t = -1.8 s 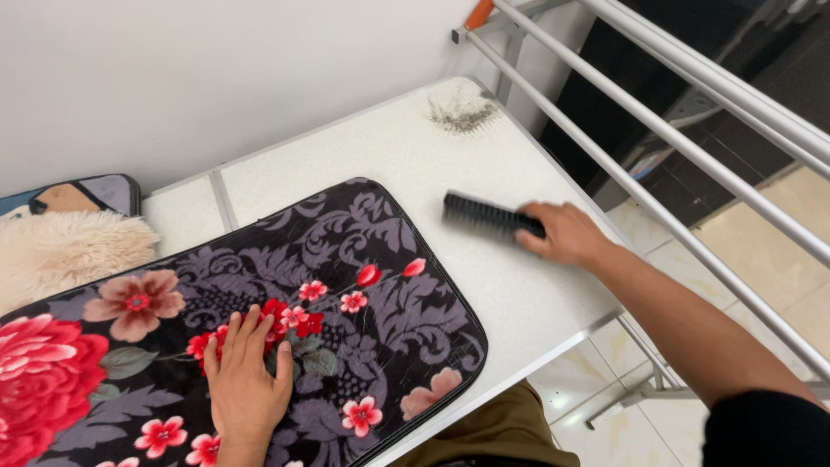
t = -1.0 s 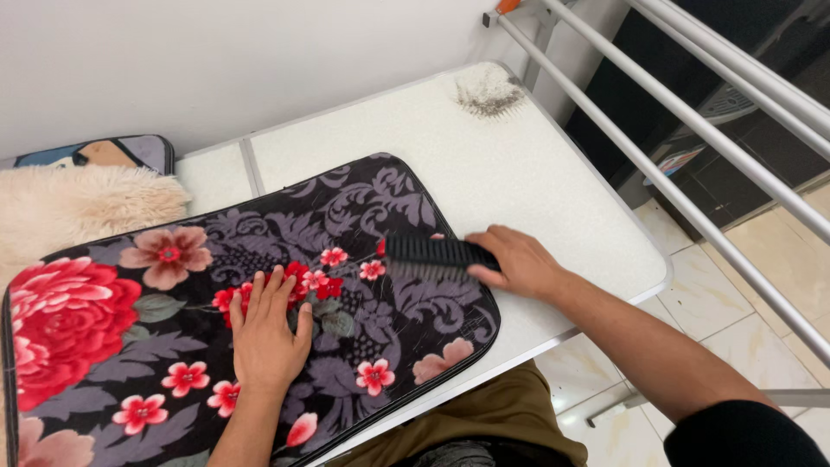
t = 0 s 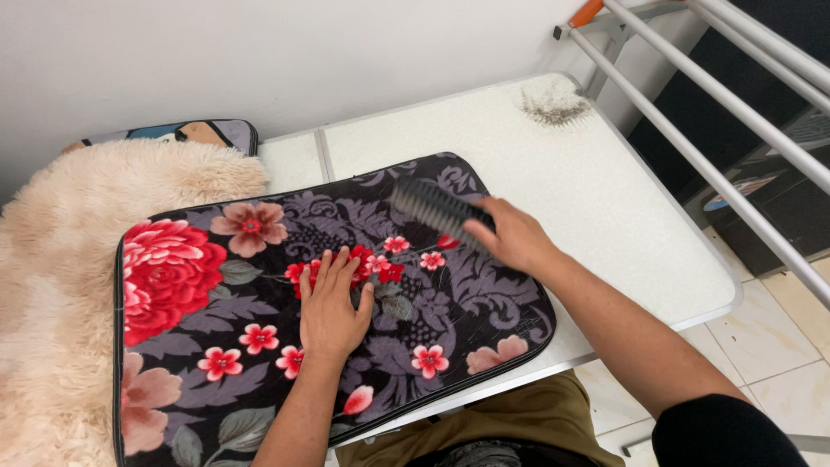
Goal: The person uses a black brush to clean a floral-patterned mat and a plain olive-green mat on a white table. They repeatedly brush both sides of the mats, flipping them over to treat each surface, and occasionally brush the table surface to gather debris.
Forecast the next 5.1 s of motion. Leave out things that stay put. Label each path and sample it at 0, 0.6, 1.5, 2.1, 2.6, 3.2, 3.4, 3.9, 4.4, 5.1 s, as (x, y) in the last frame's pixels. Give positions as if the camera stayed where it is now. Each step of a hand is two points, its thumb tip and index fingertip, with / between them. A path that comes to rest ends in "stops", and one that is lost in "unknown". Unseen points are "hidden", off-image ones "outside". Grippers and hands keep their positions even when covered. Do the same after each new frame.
black hand brush: (441, 208) (538, 212) (524, 188) (455, 247) (520, 224) (432, 288) (434, 280) (437, 267) (436, 269) (558, 198)
floral mat with olive-green backing: (324, 309) (324, 309) (324, 309) (324, 309) (324, 309) (327, 308) (316, 294) (345, 291) (350, 291) (238, 246)
left hand: (369, 288)/(355, 259) (363, 289)/(349, 260) (357, 290)/(344, 261) (358, 292)/(347, 262) (327, 312)/(302, 278) (170, 328)/(148, 349) (144, 343)/(139, 355) (214, 370)/(200, 373) (229, 378)/(209, 377) (197, 404)/(176, 404)
right hand: (470, 227)/(486, 205) (556, 237)/(565, 218) (550, 210)/(554, 185) (482, 252)/(480, 232) (539, 246)/(537, 231) (465, 306)/(458, 278) (467, 297)/(462, 270) (465, 286)/(463, 259) (469, 299)/(467, 263) (577, 224)/(584, 206)

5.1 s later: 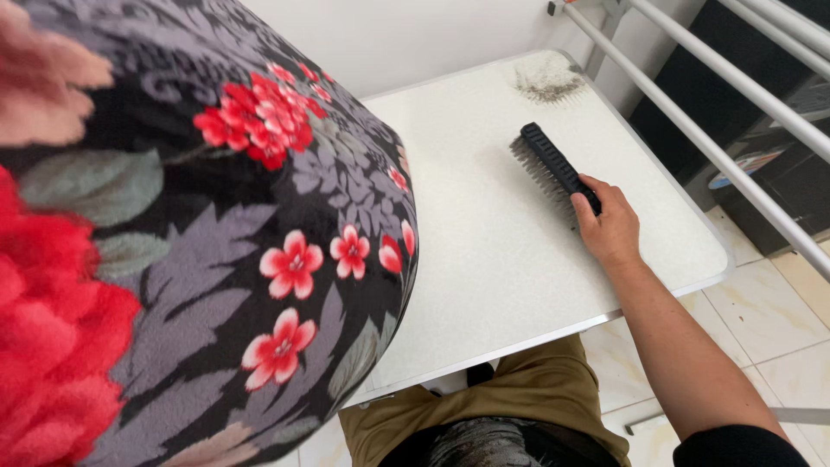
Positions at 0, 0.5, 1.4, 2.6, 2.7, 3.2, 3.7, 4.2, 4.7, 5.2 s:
black hand brush: (555, 173) (485, 180) (467, 134) (394, 227) (391, 214) (381, 195) (377, 207) (378, 172) (380, 190) (394, 173)
floral mat with olive-green backing: (220, 208) (283, 172) (343, 165) (288, 155) (287, 186) (292, 209) (289, 209) (318, 190) (316, 170) (316, 170)
left hand: (182, 373)/(160, 373) (305, 352)/(284, 342) (346, 295)/(351, 282) (163, 206)/(267, 146) (203, 193)/(280, 156) (262, 194)/(304, 154) (134, 189)/(273, 170) (116, 165)/(266, 168) (246, 5)/outside (220, 26)/outside
right hand: (574, 199)/(582, 181) (518, 206)/(512, 182) (471, 181)/(466, 162) (420, 255)/(417, 223) (435, 272)/(429, 226) (445, 277)/(438, 225) (430, 275)/(423, 229) (420, 208)/(412, 175) (406, 201)/(404, 185) (411, 172)/(412, 159)

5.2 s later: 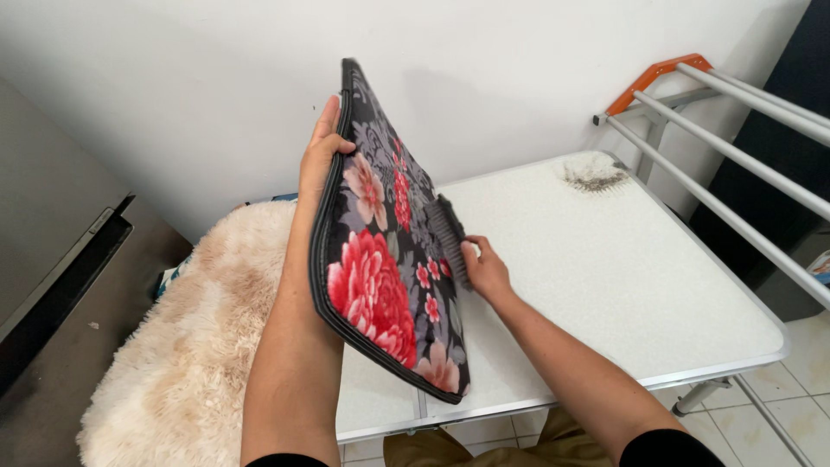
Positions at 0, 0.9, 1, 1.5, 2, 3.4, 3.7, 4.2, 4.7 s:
black hand brush: (450, 240) (449, 238) (442, 203) (454, 198) (422, 164) (473, 209) (552, 188) (541, 257) (542, 259)
floral mat with olive-green backing: (392, 233) (384, 249) (391, 247) (406, 258) (409, 277) (280, 369) (297, 361) (375, 322) (413, 296)
left hand: (345, 145)/(337, 97) (329, 178)/(335, 120) (330, 176)/(333, 116) (331, 190)/(341, 134) (332, 209)/(350, 147) (151, 365)/(169, 324) (167, 381)/(182, 340) (281, 347)/(281, 311) (350, 352)/(346, 318)
right hand: (463, 239)/(465, 230) (458, 235)/(460, 229) (458, 217)/(461, 205) (468, 209)/(472, 200) (449, 199)/(448, 179) (480, 234)/(488, 225) (545, 203)/(556, 206) (565, 270)/(566, 252) (563, 274)/(570, 263)

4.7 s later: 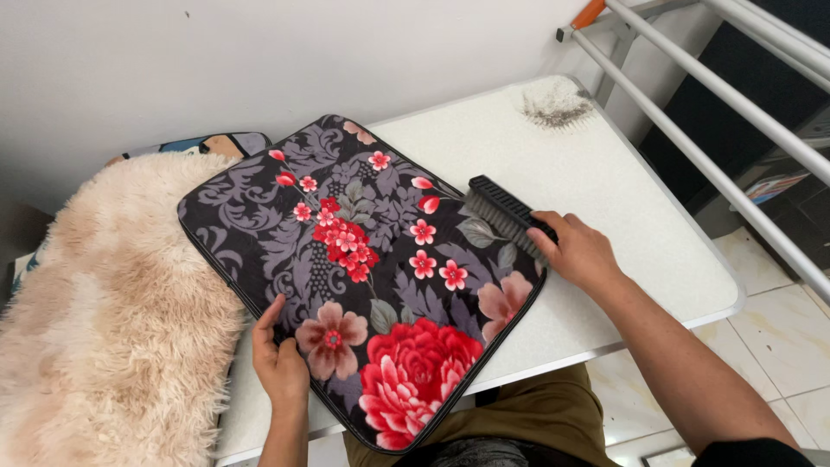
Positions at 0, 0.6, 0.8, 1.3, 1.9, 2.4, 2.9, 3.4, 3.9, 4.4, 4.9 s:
black hand brush: (508, 215) (540, 205) (527, 233) (564, 210) (572, 216) (588, 221) (574, 211) (566, 208) (501, 195) (501, 181) (428, 268)
floral mat with olive-green backing: (361, 270) (353, 275) (356, 273) (362, 277) (285, 103) (389, 207) (405, 261) (406, 275) stops
left hand: (289, 345)/(279, 305) (281, 344)/(268, 308) (283, 353)/(269, 316) (308, 368)/(319, 336) outside (209, 161)/(198, 143) (268, 186)/(239, 164) (380, 292)/(359, 261) stops
right hand: (533, 233)/(539, 218) (563, 231)/(572, 217) (556, 256)/(564, 235) (581, 238)/(595, 218) (597, 242)/(603, 222) (602, 242)/(605, 223) (600, 239)/(603, 220) (593, 236)/(597, 219) (525, 211)/(528, 195) (510, 212)/(525, 190) (461, 293)/(456, 259)

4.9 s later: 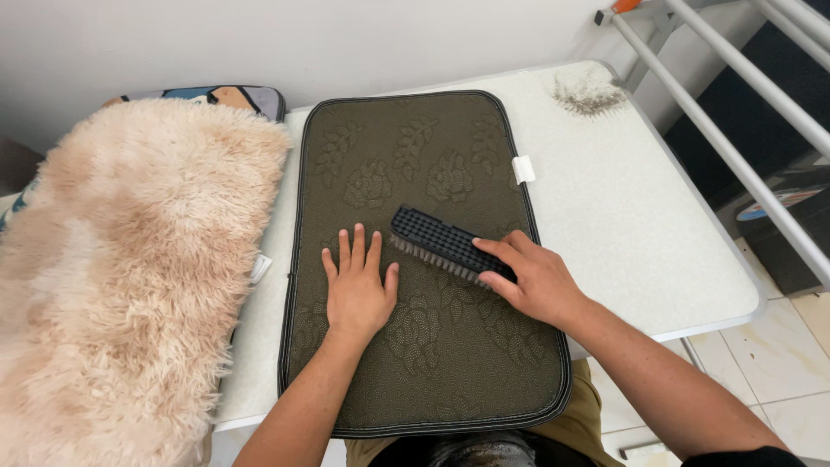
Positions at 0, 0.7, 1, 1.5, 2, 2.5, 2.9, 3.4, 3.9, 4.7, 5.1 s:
black hand brush: (447, 246) (397, 219) (465, 147) (354, 188) (375, 123) (471, 95) (478, 134) (539, 160) (550, 183) (559, 223) (494, 245)
floral mat with olive-green backing: (419, 253) (419, 253) (419, 253) (475, 255) (460, 259) (460, 259) (460, 259) (460, 259) (460, 259) (389, 249) (301, 218)
left hand: (393, 265)/(373, 231) (393, 266)/(372, 233) (391, 266)/(369, 232) (433, 273)/(410, 239) (426, 269)/(397, 232) (425, 270)/(396, 233) (423, 271)/(396, 236) (422, 271)/(394, 235) (421, 267)/(391, 231) (256, 231)/(260, 215) (199, 271)/(189, 246)
right hand: (481, 276)/(478, 240) (430, 242)/(431, 215) (482, 163)/(493, 150) (379, 218)/(378, 188) (392, 157)/(397, 127) (470, 114)/(487, 98) (487, 155)/(498, 134) (543, 188)/(553, 170) (564, 217)/(571, 197) (582, 256)/(585, 232) (529, 278)/(528, 253)

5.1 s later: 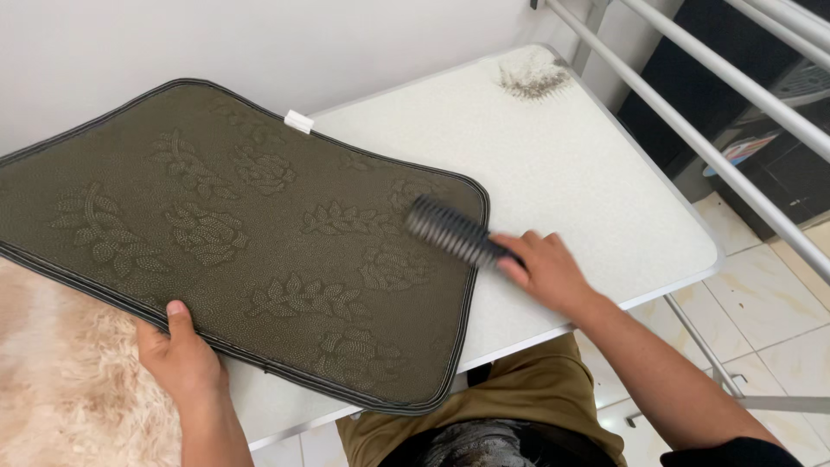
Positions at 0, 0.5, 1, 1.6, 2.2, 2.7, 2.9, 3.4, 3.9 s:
black hand brush: (460, 236) (477, 188) (355, 311) (426, 233) (361, 199) (409, 177) (463, 137) (420, 171) (449, 147)
floral mat with olive-green backing: (259, 240) (268, 249) (261, 261) (268, 269) (324, 273) stops
left hand: (175, 306)/(163, 285) (213, 332)/(197, 317) (313, 339)/(292, 335) (313, 354)/(314, 341) (421, 379)/(422, 360) (306, 286)/(276, 266) (310, 284)/(284, 267) (308, 287)/(282, 270) (261, 220)/(217, 207)
right hand: (498, 262)/(495, 238) (505, 216)/(510, 197) (416, 348)/(398, 307) (465, 272)/(461, 241) (395, 225)/(390, 193) (434, 195)/(436, 178) (472, 166)/(485, 148) (438, 191)/(444, 173) (467, 172)/(477, 158)

